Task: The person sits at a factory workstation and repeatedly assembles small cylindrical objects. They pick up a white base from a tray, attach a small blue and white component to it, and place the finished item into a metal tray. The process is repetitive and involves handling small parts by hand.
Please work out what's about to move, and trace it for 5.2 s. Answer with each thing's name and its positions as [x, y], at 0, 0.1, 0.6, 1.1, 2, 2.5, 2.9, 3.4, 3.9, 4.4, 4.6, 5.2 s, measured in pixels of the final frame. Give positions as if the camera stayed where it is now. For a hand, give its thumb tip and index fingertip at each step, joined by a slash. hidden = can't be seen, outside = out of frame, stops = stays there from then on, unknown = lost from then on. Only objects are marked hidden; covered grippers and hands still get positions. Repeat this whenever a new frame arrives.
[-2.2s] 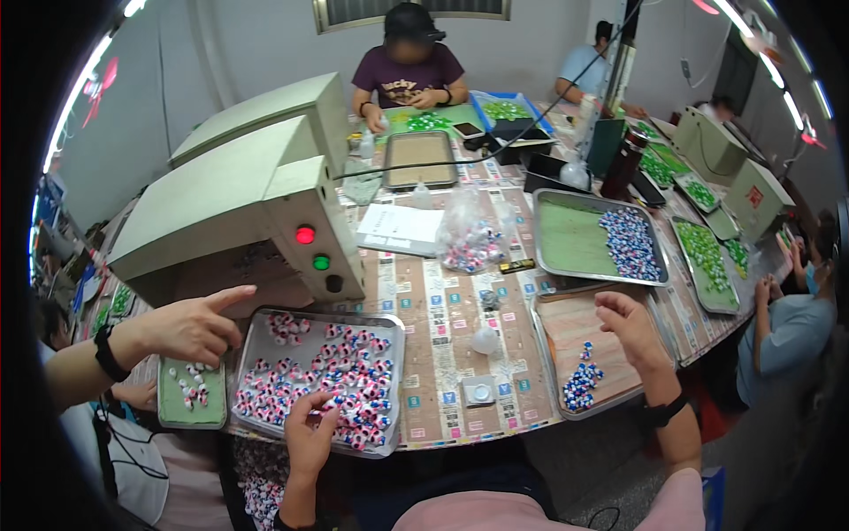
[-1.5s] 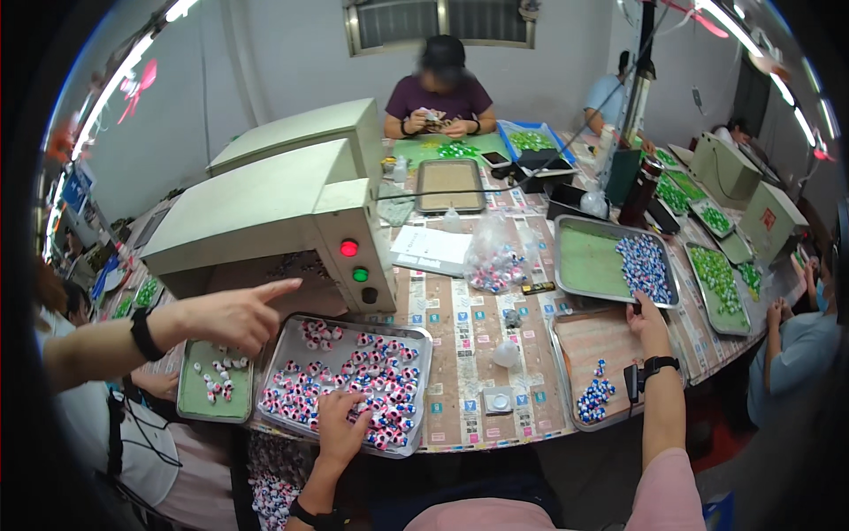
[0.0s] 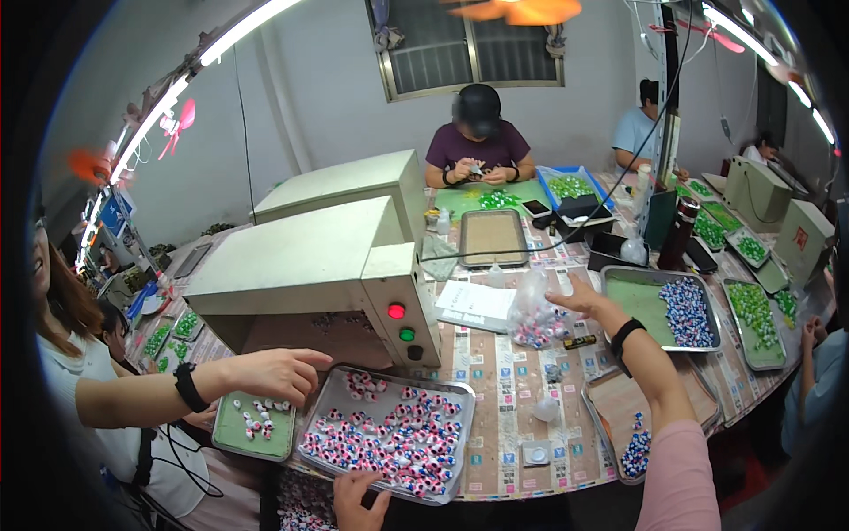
clear plastic bag of small parts: [537, 315] [539, 313] [543, 318] [542, 321] [327, 493] [187, 491] [187, 491] hidden hidden hidden hidden hidden
left hand: [385, 494]/[378, 479] [383, 500]/[374, 485] [398, 494]/[395, 476] [400, 498]/[395, 483] outside/[419, 530] outside/[362, 527] [356, 423]/[352, 408] [380, 400]/[352, 366] [371, 402]/[357, 381] [363, 402]/[369, 386] [356, 397]/[358, 382] [349, 420]/[374, 421]
right hand: [542, 299]/[569, 277] [531, 297]/[556, 274] [554, 300]/[562, 286] [561, 312]/[563, 311] [334, 435]/[331, 428] [414, 513]/[396, 501] [593, 492]/[588, 486] [590, 489]/[588, 484] [573, 485]/[569, 480] [601, 473]/[599, 467] [657, 441]/[657, 434] [647, 425]/[648, 418]

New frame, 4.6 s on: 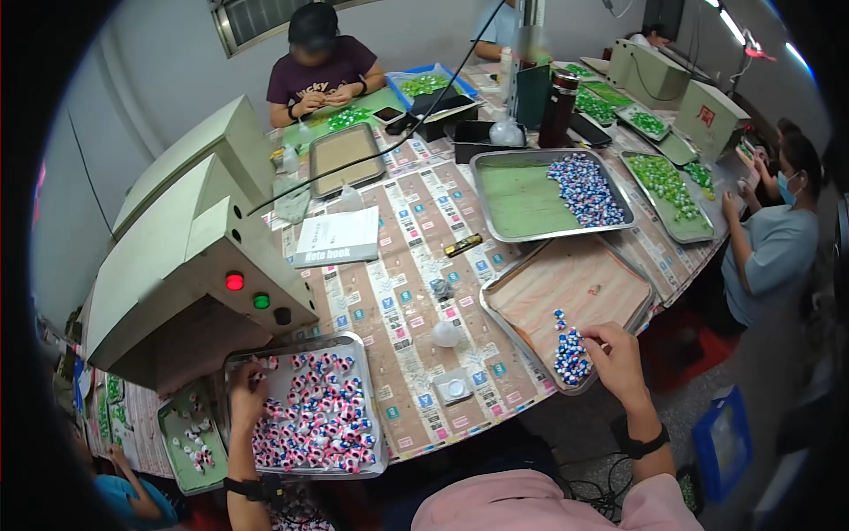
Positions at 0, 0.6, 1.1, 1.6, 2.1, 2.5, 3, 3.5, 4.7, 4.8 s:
white and pink toy base: hidden [277, 433] [365, 451] [414, 460] [424, 450] [434, 442] [437, 451] [349, 430] hidden hidden
white and pink toy base: hidden [266, 427] [372, 464] [389, 462] [405, 459] [418, 457] [416, 464] [333, 452] [414, 455] [415, 454]
white and pink toy base: hidden [281, 455] [372, 481] hidden hidden hidden hidden hidden hidden hidden
small blue and white component: hidden hidden [493, 402] [472, 390] [465, 383] [448, 430] [444, 449] [362, 425] hidden hidden
left hand: [261, 385]/[256, 368] [253, 419]/[275, 411] [349, 440]/[378, 430] [407, 462]/[417, 444] [416, 458]/[424, 439] [429, 451]/[434, 431] [436, 457]/[440, 441] [354, 439]/[350, 425] [402, 454]/[415, 441] [403, 453]/[417, 440]
right hand: [588, 342]/[586, 334] [571, 323]/[569, 315] [498, 409]/[494, 396] [477, 391]/[473, 385] [472, 383]/[467, 379] [457, 431]/[451, 421] [452, 451]/[446, 443] [456, 433]/[447, 422] [570, 340]/[562, 332] [564, 346]/[553, 339]

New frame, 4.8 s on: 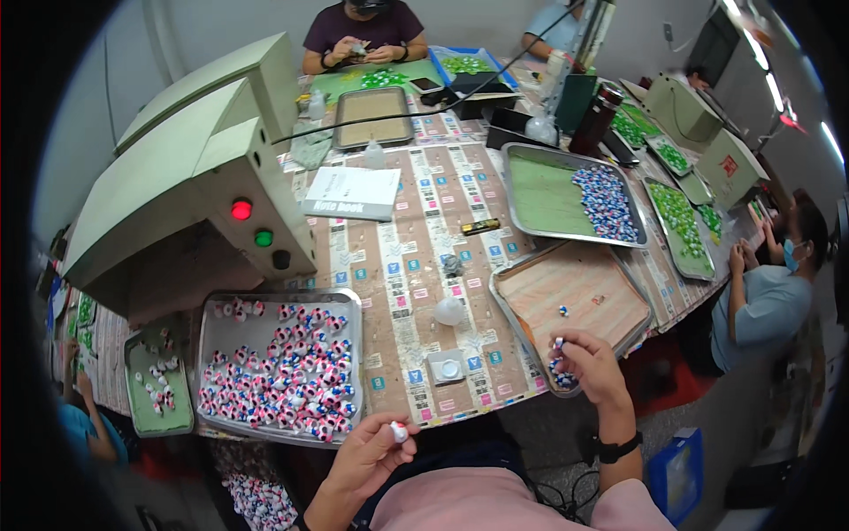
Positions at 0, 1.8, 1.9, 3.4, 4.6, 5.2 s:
white and pink toy base: [398, 431] [421, 423] [421, 423] hidden hidden hidden
small blue and white component: [558, 342] [432, 419] [431, 420] hidden hidden hidden
small blue and white component: [562, 311] [562, 311] [562, 311] [565, 310] [456, 367] [449, 394]
left hand: [387, 428]/[402, 416] [413, 431]/[421, 413] [414, 431]/[422, 414] [263, 398]/[257, 383] [402, 434]/[417, 416] [414, 431]/[423, 414]
right hand: [564, 347]/[554, 338] [440, 425]/[433, 410] [440, 426]/[432, 411] [569, 318]/[568, 305] [465, 372]/[464, 364] [458, 399]/[454, 387]

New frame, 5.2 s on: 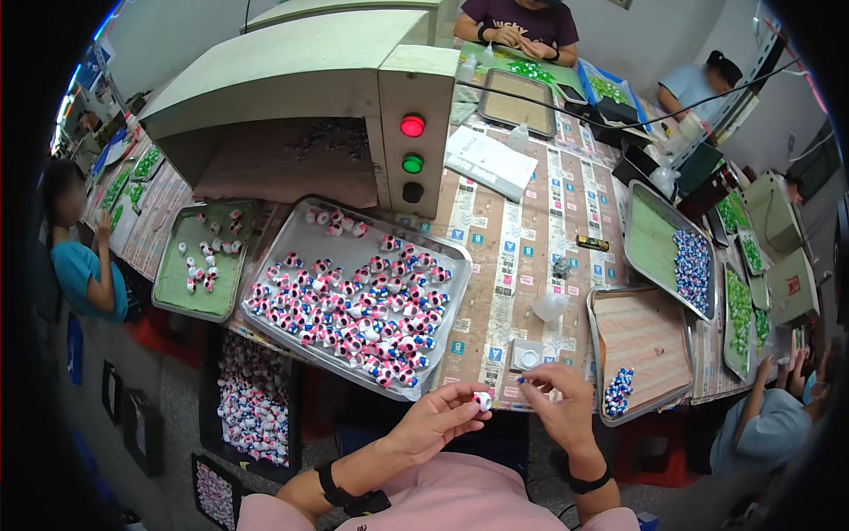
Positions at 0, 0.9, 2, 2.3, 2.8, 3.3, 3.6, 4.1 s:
small translucent glue bottle: [549, 307] [549, 307] [549, 307] [549, 307] [549, 307] [549, 305] [572, 367] [565, 388]
white and pink toy base: hidden hidden hidden hidden hidden [315, 273] [417, 386] [449, 419]
white and pink toy base: hidden hidden hidden hidden hidden [321, 292] [408, 403] [440, 434]
white and pink toy base: hidden hidden hidden hidden hidden [312, 324] [388, 425] [425, 452]
small blue and white component: [521, 381] [489, 412] hidden hidden hidden hidden hidden hidden
left hand: [473, 405]/[484, 391] [472, 410]/[483, 395] [348, 244]/[340, 200] [353, 242]/[351, 214] [341, 216]/[336, 210] [306, 261]/[332, 270] [403, 381]/[424, 370] [446, 417]/[464, 409]
right hand: [526, 388]/[528, 376] [493, 419]/[493, 402] [537, 398]/[535, 389] [554, 377]/[552, 368] [548, 329]/[566, 302] [542, 317]/[551, 295] [556, 374]/[571, 347] [547, 391]/[566, 374]

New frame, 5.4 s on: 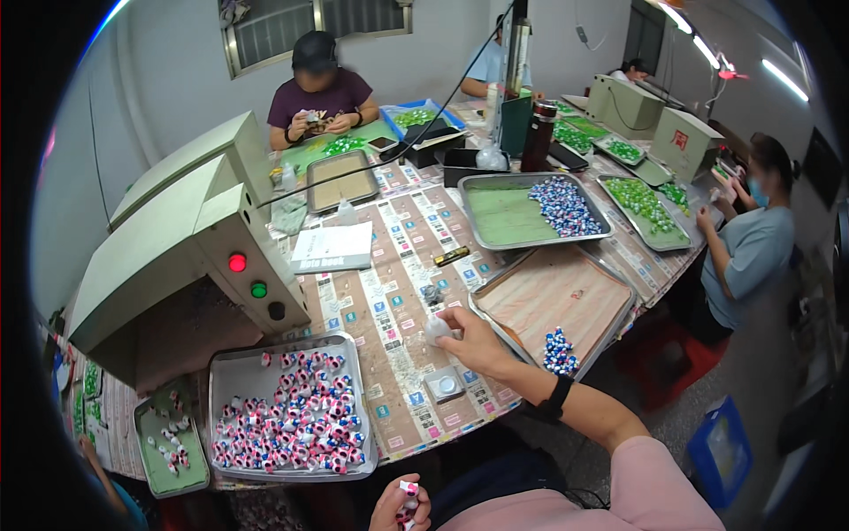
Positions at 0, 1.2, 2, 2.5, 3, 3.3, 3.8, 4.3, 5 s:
white and pink toy base: [409, 489] [437, 456] [442, 448] [447, 448] [438, 444] [441, 441] [449, 442] [387, 441] hidden
white and pink toy base: [410, 504] hidden [415, 466] [418, 469] [414, 464] [418, 462] [424, 463] [366, 462] [322, 466]
small blue and white component: hidden [519, 375] [482, 390] [461, 380] [456, 383] [456, 424] [456, 438] [398, 435] hidden
left hand: [400, 486]/[416, 474] [418, 454]/[443, 448] [425, 449]/[446, 439] [437, 452]/[450, 442] [434, 449]/[440, 436] [437, 448]/[443, 433] [447, 449]/[445, 434] [387, 448]/[386, 435] [299, 448]/[328, 465]
right hand: [439, 340]/[439, 319] [528, 377]/[516, 366] [487, 392]/[477, 382] [466, 383]/[460, 375] [464, 385]/[456, 379] [463, 426]/[455, 413] [462, 441]/[454, 430] [461, 444]/[445, 422] [582, 344]/[577, 334]

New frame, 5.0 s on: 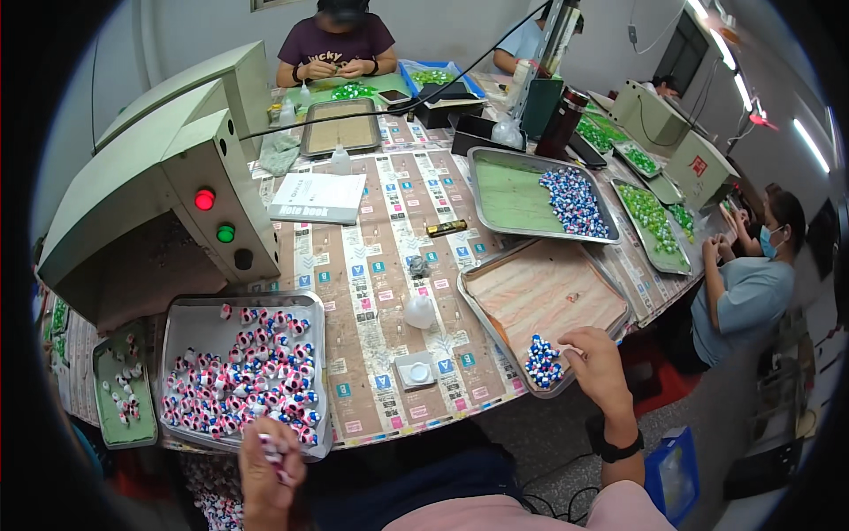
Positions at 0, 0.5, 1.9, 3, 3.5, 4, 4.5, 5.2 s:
white and pink toy base: [269, 445] [384, 452] [396, 442] [392, 443] [231, 403] hidden hidden hidden
white and pink toy base: hidden [372, 477] [375, 453] [364, 456] [349, 448] [333, 439] [387, 439] [403, 433]
white and pink toy base: hidden [371, 494] [381, 487] hidden hidden [326, 483] [375, 483] [389, 479]
small blue and white component: hidden [534, 327] [427, 367] [400, 444] [240, 399] hidden hidden hidden
small blue and white component: hidden hidden hidden hidden hidden [510, 370] [450, 380] [424, 374]
left hand: [247, 422]/[276, 444] [375, 452]/[393, 438] [390, 447]/[398, 430] [393, 452]/[394, 436] [236, 415]/[223, 398] [325, 439]/[352, 428] [373, 439]/[391, 419] [395, 441]/[404, 423]
right hand: [568, 351]/[565, 340] [533, 334]/[531, 328] [434, 371]/[429, 363] [412, 450]/[399, 435] [568, 355]/[564, 344] [514, 375]/[511, 361] [454, 388]/[448, 377] [434, 377]/[428, 370]

